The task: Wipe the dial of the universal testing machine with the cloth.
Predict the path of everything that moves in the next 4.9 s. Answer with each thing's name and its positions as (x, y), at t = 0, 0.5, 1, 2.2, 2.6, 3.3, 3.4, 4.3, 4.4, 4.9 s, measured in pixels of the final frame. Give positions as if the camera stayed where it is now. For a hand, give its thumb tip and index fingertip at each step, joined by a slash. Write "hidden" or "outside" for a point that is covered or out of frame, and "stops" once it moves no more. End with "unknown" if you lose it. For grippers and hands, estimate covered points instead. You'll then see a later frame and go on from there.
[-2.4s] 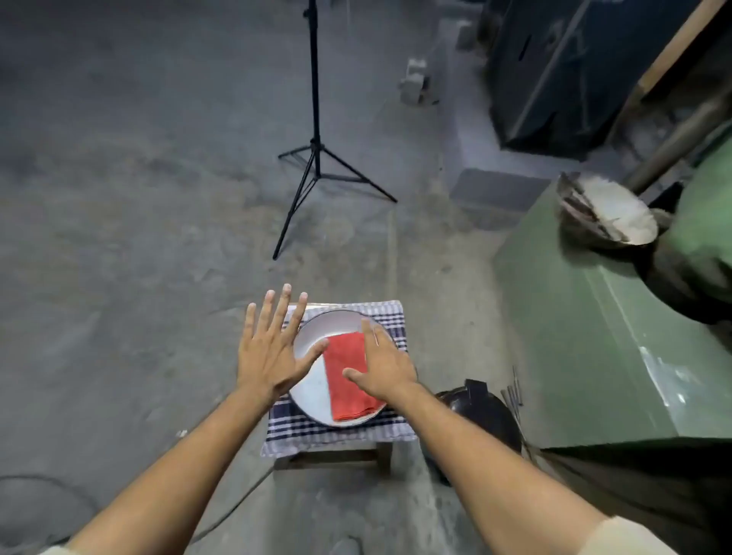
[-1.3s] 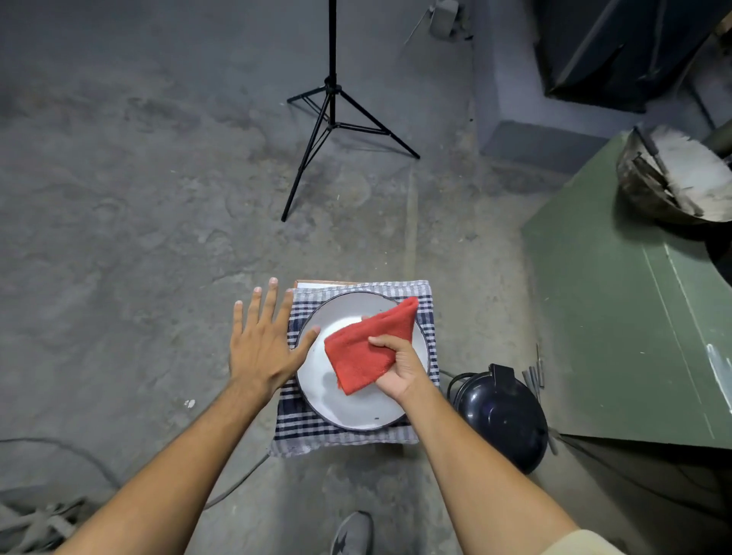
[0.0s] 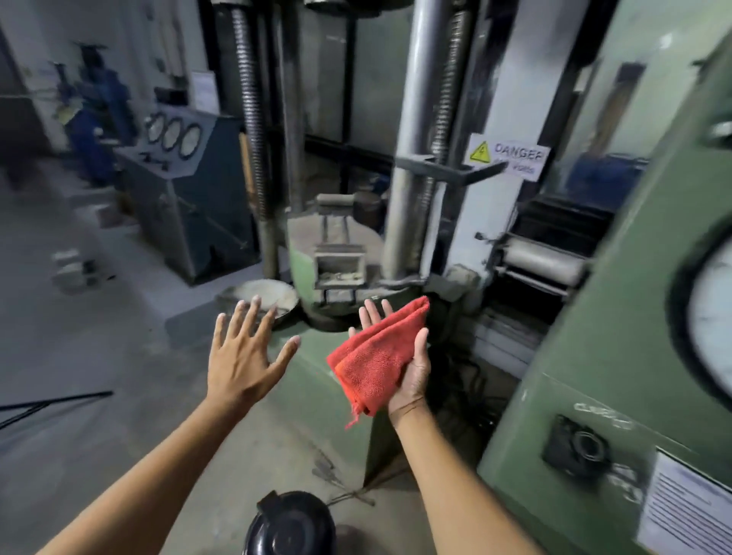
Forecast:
red cloth: (377, 356) (698, 348) outside outside outside outside outside outside outside outside
left hand: (296, 338)/(270, 308) (631, 314)/(581, 263) outside outside stops
right hand: (408, 322)/(381, 308) outside/(698, 286) outside outside outside outside outside outside outside outside

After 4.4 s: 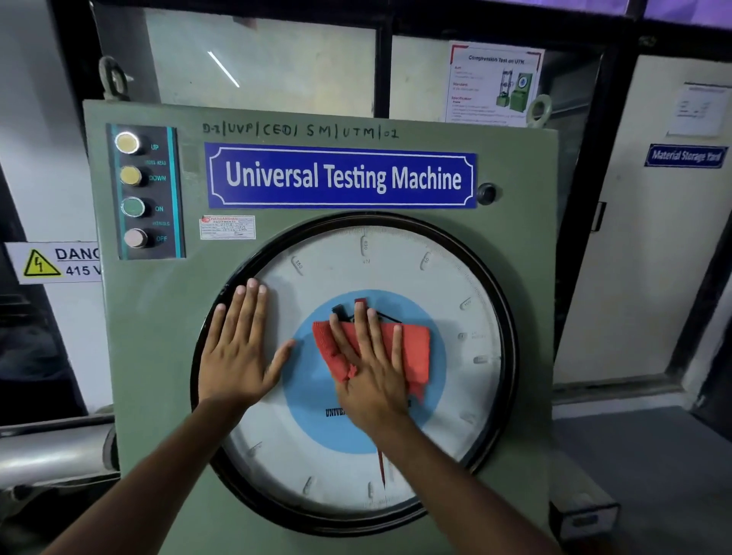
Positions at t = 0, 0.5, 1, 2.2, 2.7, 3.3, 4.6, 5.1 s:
red cloth: (373, 352) (376, 341) (398, 323) (384, 332) (437, 362) (427, 348) (349, 272) (374, 268)
left hand: (285, 337)/(251, 289) (284, 336)/(251, 288) (284, 337)/(251, 289) (283, 337)/(250, 287) (286, 338)/(252, 287) (287, 337)/(252, 286) (303, 316)/(265, 267) (303, 317)/(263, 269)
right hand: (341, 370)/(337, 322) (349, 345)/(346, 293) (363, 326)/(365, 276) (352, 344)/(352, 292) (403, 359)/(416, 321) (389, 343)/(403, 298) (310, 289)/(308, 237) (327, 268)/(348, 221)

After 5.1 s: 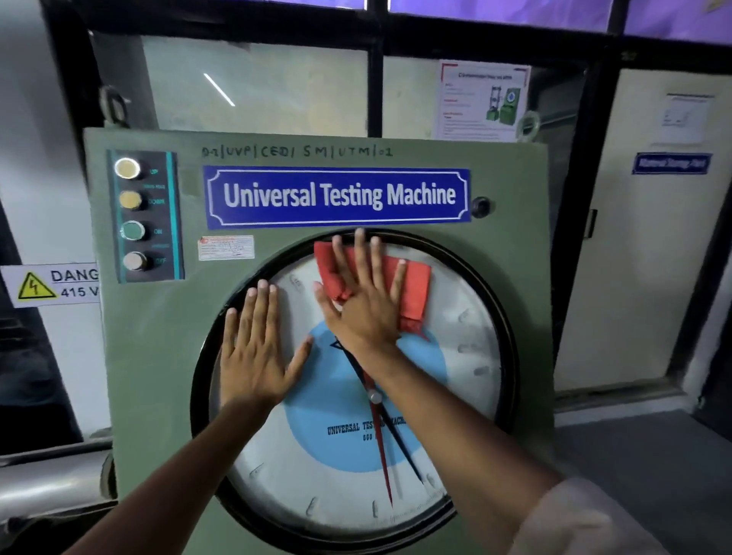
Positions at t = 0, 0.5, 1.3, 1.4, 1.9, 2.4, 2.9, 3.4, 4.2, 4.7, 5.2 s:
red cloth: (373, 284) (467, 360) (480, 396) (480, 376) (365, 299) (474, 390) (437, 325) (352, 248) (457, 269) (499, 319) (328, 285)
left hand: (303, 335)/(262, 289) (317, 324)/(285, 273) (321, 325)/(286, 274) (321, 326)/(287, 273) (314, 325)/(267, 283) (316, 327)/(268, 282) (310, 327)/(265, 283) (289, 344)/(246, 300) (301, 332)/(260, 286) (302, 332)/(261, 287) (284, 349)/(243, 307)
right hand: (326, 285)/(346, 239) (421, 341)/(458, 312) (446, 364)/(482, 349) (447, 339)/(481, 324) (325, 313)/(328, 262) (439, 366)/(473, 346) (398, 304)/(428, 274) (293, 240)/(307, 217) (424, 257)/(447, 232) (471, 290)/(510, 277) (294, 304)/(291, 253)

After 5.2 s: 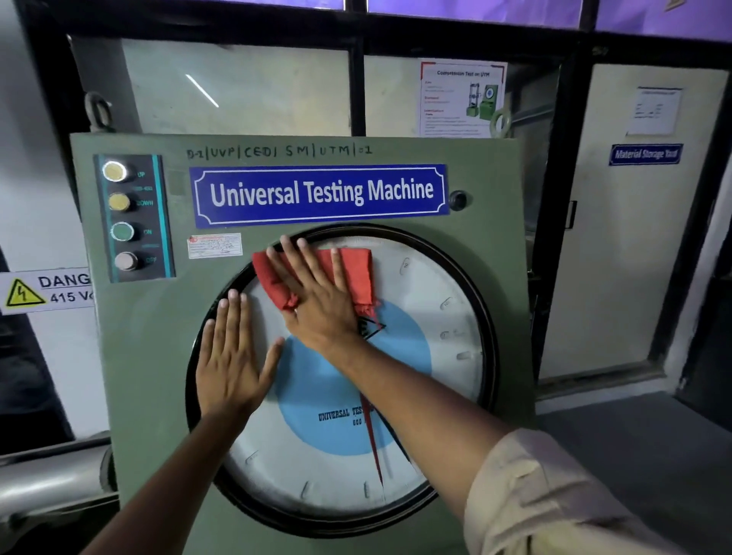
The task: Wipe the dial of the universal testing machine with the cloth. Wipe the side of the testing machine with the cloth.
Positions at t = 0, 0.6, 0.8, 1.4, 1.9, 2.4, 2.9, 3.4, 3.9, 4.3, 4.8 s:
red cloth: (315, 278) (468, 319) (479, 390) (385, 303) (410, 296) (412, 330) (366, 259) (345, 290) outside hidden hidden
left hand: (274, 340)/(233, 301) (306, 335)/(271, 291) (309, 336)/(272, 293) (301, 336)/(249, 293) (285, 351)/(242, 306) (273, 353)/(235, 307) (268, 314)/(235, 265) (230, 296)/(173, 229) unknown
right hand: (282, 297)/(277, 248) (431, 309)/(458, 284) (444, 366)/(475, 349) (337, 308)/(355, 259) (373, 294)/(388, 252) (376, 328)/(383, 285) (352, 261)/(369, 219) (320, 245)/(317, 192) outside unknown

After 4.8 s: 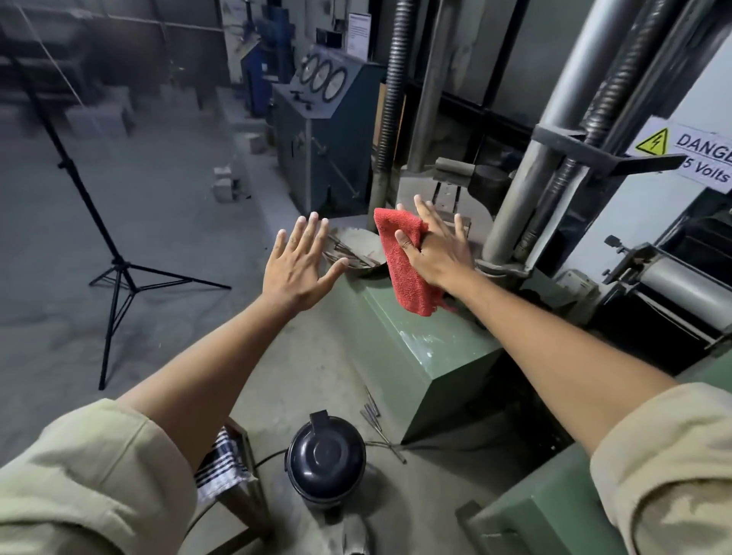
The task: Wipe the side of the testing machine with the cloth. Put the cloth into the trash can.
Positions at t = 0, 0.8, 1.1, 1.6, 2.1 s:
red cloth: (407, 261) (375, 266) (367, 296) (351, 426) (326, 429)
left hand: (342, 258)/(320, 218) (324, 258)/(304, 225) (317, 281)/(298, 251) (303, 391)/(285, 370) (290, 419)/(272, 402)
right hand: (395, 231)/(408, 203) (365, 238)/(377, 211) (357, 272)/(365, 257) (343, 412)/(344, 389) (324, 437)/(337, 398)

